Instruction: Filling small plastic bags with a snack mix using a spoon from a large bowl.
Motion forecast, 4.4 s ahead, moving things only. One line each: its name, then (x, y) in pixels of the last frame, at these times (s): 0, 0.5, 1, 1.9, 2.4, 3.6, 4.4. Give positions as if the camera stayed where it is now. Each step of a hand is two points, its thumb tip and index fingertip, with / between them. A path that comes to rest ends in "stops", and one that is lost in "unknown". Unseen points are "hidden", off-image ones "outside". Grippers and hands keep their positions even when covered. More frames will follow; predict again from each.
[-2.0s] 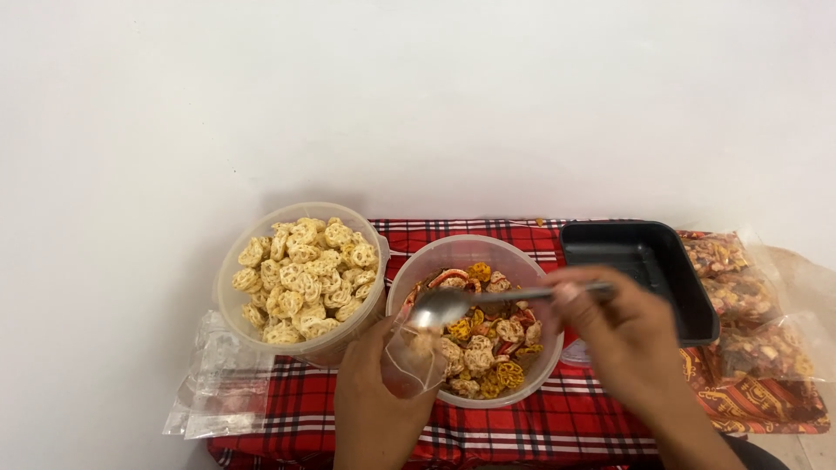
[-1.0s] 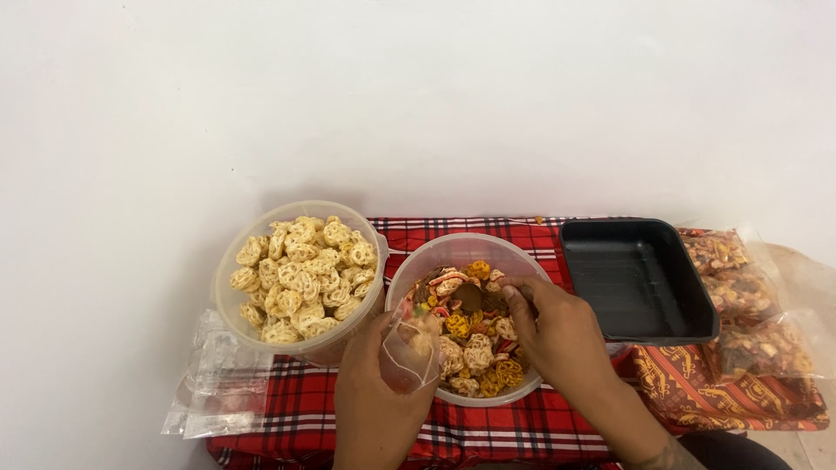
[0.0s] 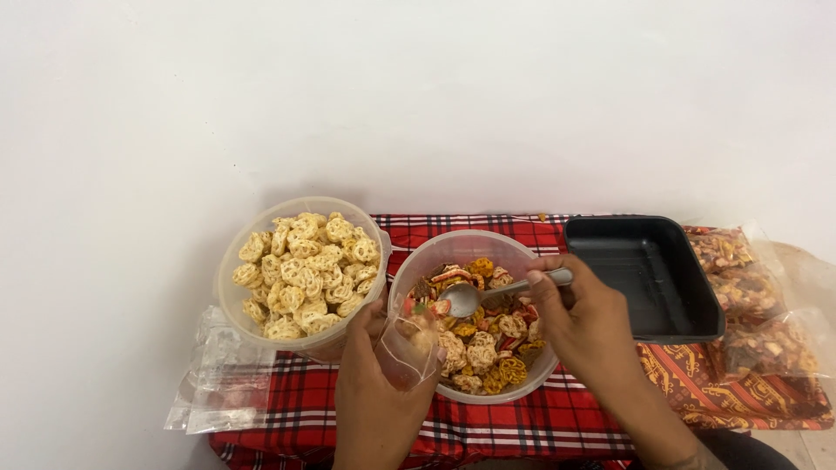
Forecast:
metal spoon: (503, 290) (528, 271) (475, 333) (487, 325) (465, 332) (471, 334) (567, 259)
small clear plastic zip bag of snack mix: (410, 345) (414, 345) (427, 351) (458, 351) (435, 338) (424, 334) (408, 345)
left hand: (441, 361)/(381, 307) (437, 369)/(401, 314) (433, 371)/(412, 316) (377, 324)/(395, 318) (355, 321)/(384, 345) (342, 332)/(378, 336) (342, 337)/(364, 342)
right hand: (532, 283)/(530, 269) (571, 260)/(565, 249) (507, 327)/(499, 305) (538, 311)/(525, 302) (514, 336)/(508, 327) (513, 341)/(496, 331) (634, 246)/(619, 239)

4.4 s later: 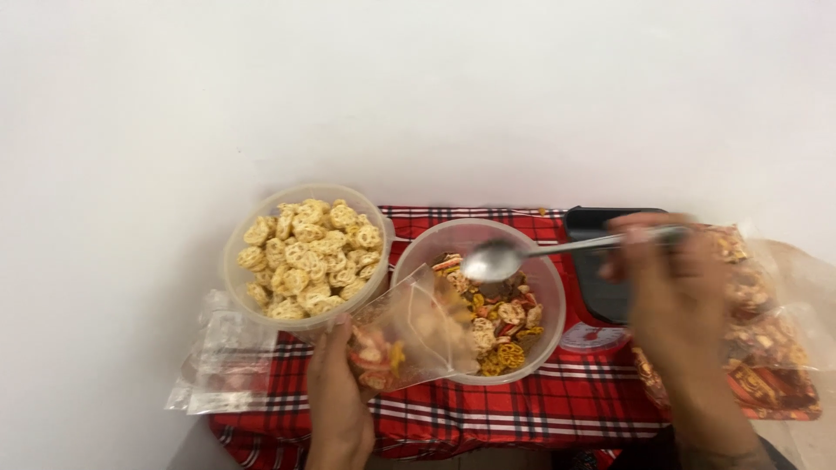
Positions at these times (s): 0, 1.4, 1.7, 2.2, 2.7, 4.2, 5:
metal spoon: (562, 248) (482, 278) (497, 279) (525, 266) (525, 262) (504, 272) (550, 263)
small clear plastic zip bag of snack mix: (405, 334) (401, 337) (396, 332) (398, 321) (400, 317) (401, 316) (410, 316)
left hand: (340, 325)/(361, 330) (327, 324)/(349, 318) (321, 327)/(345, 320) (320, 326)/(342, 319) (323, 326)/(339, 314) (324, 328)/(340, 317) (346, 329)/(351, 317)
right hand: (627, 234)/(612, 228) (507, 292)/(500, 279) (514, 272)/(511, 272) (553, 248)/(547, 247) (556, 245)/(550, 242) (527, 257)/(522, 265) (602, 244)/(582, 244)

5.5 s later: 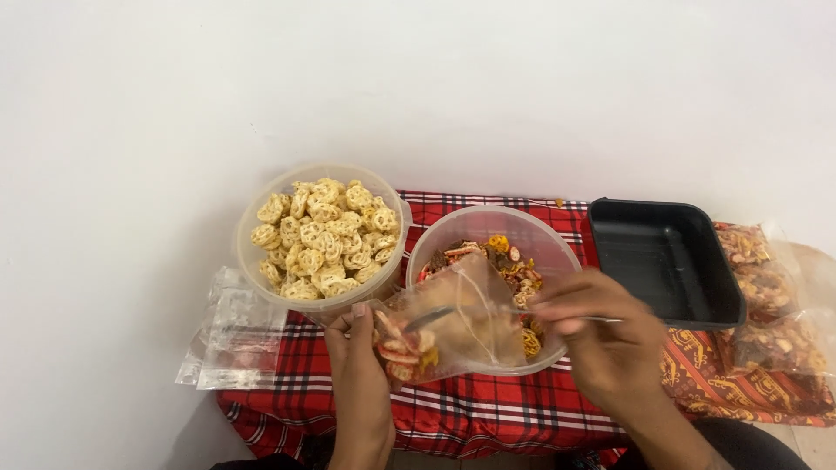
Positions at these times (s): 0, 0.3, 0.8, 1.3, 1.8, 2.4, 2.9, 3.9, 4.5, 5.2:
metal spoon: (503, 311) (484, 310) (534, 280) (526, 285) (520, 290) (511, 320) (490, 319) (569, 287) (525, 284) (525, 299)
small clear plastic zip bag of snack mix: (444, 324) (458, 328) (498, 297) (491, 305) (484, 311) (466, 321) (450, 329) (414, 309) stops
left hand: (358, 312)/(373, 314) (380, 316)/(382, 311) (461, 370)/(401, 284) (456, 372)/(394, 288) (465, 371)/(411, 302) (447, 383)/(429, 318) (455, 384)/(427, 319) (442, 345)/(393, 311) stops
right hand: (550, 319)/(541, 315) (535, 307)/(521, 302) (591, 265)/(575, 267) (580, 268)/(566, 271) (569, 275)/(556, 280) (557, 312)/(543, 313) (529, 323)/(514, 321) (589, 269)/(595, 257) (542, 290)/(539, 279) (540, 287)/(540, 275)

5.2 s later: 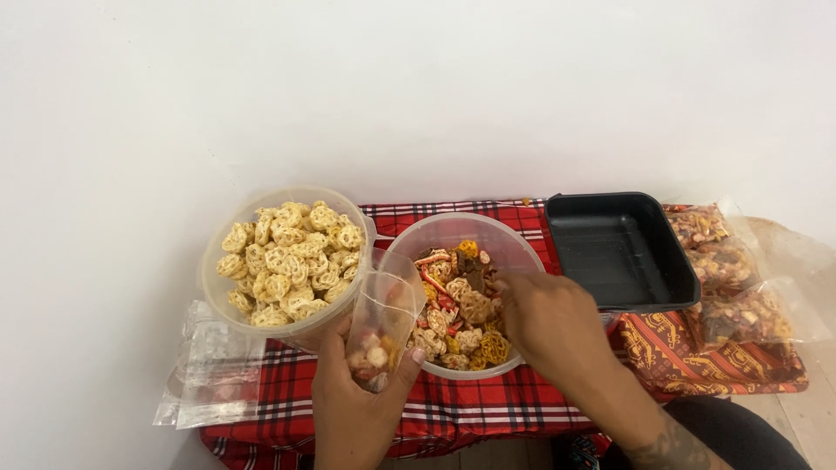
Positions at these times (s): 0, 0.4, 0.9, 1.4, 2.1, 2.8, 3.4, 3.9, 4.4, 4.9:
metal spoon: (492, 303) (504, 270) (527, 259) (501, 281) (496, 272) (486, 281) (477, 283) (491, 285) (538, 256) (517, 287)
small clear plastic zip bag of snack mix: (384, 326) (380, 325) (396, 326) (404, 328) (407, 330) (399, 330) (400, 331) (400, 332) (413, 340) (423, 355)
left hand: (417, 358)/(363, 326) (420, 363)/(364, 323) (414, 367)/(369, 321) (408, 380)/(375, 322) (414, 379)/(377, 327) (421, 366)/(376, 330) (421, 368)/(375, 330) (421, 370)/(375, 332) (426, 384)/(384, 333) (440, 390)/(396, 332)
right hand: (506, 290)/(505, 278) (522, 265)/(525, 258) (561, 241)/(552, 242) (527, 259)/(522, 259) (515, 262)/(515, 260) (514, 264)/(511, 262) (499, 274)/(498, 270) (517, 261)/(513, 267) (587, 228)/(571, 223) (562, 259)/(547, 252)

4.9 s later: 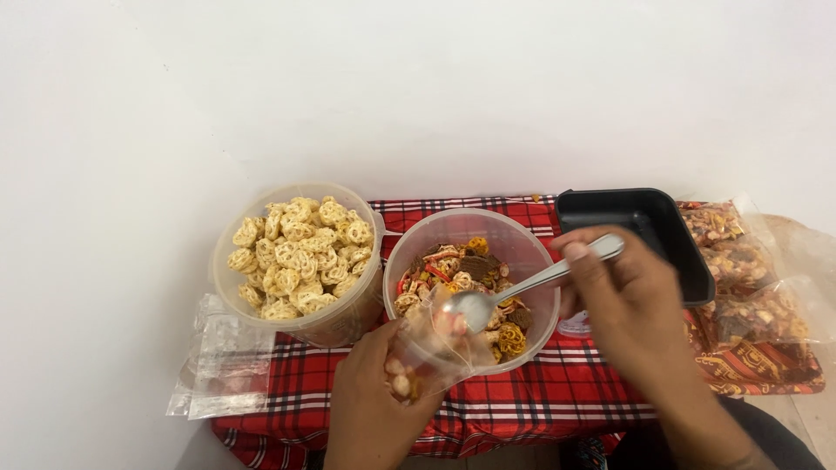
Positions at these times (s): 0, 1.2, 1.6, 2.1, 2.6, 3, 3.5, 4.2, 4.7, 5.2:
metal spoon: (525, 283) (457, 381) (476, 361) (474, 362) (532, 264) (509, 264) (510, 252) (526, 258) (503, 261) (497, 247)
small clear plastic zip bag of snack mix: (430, 350) (448, 418) (440, 412) (427, 412) (400, 395) (396, 381) (388, 328) (428, 278) (429, 267) (433, 248)
left hand: (447, 385)/(402, 327) (464, 431)/(477, 378) (451, 431)/(480, 386) (429, 424)/(476, 385) (417, 374)/(422, 342) (400, 340)/(401, 315) (385, 290)/(370, 269) (441, 299)/(402, 250) (440, 280)/(412, 244) (463, 262)/(423, 210)
right hand: (571, 254)/(557, 248) (463, 385)/(462, 386) (511, 343)/(498, 349) (499, 348)/(495, 354) (596, 243)/(580, 244) (529, 260)/(526, 248) (531, 253)/(526, 237) (552, 242)/(550, 238) (512, 257)/(511, 265) (517, 242)/(512, 243)

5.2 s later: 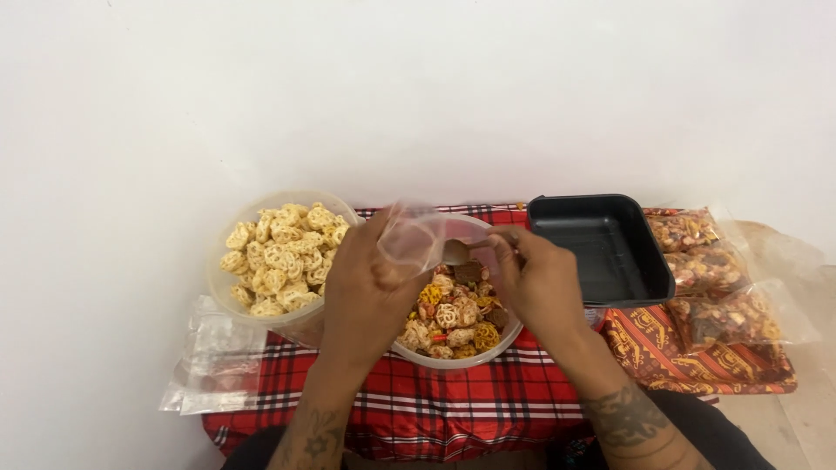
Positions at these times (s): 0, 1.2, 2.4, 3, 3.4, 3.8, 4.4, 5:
metal spoon: (473, 245) (448, 262) (451, 264) (517, 234) (483, 248) (492, 244) (533, 208) (438, 283)
small clear plastic zip bag of snack mix: (410, 244) (407, 251) (402, 256) (422, 270) (437, 273) (441, 273) (425, 255) (394, 233)
left hand: (437, 257)/(401, 209) (405, 276)/(388, 220) (402, 284)/(385, 225) (422, 296)/(412, 239) (445, 298)/(441, 228) (447, 296)/(443, 228) (430, 283)/(419, 227) (412, 255)/(381, 193)
right hand: (491, 240)/(488, 241) (468, 252)/(465, 261) (480, 250)/(468, 248) (572, 210)/(550, 208) (522, 232)/(513, 223) (544, 236)/(535, 229) (603, 200)/(588, 194) (452, 288)/(440, 282)

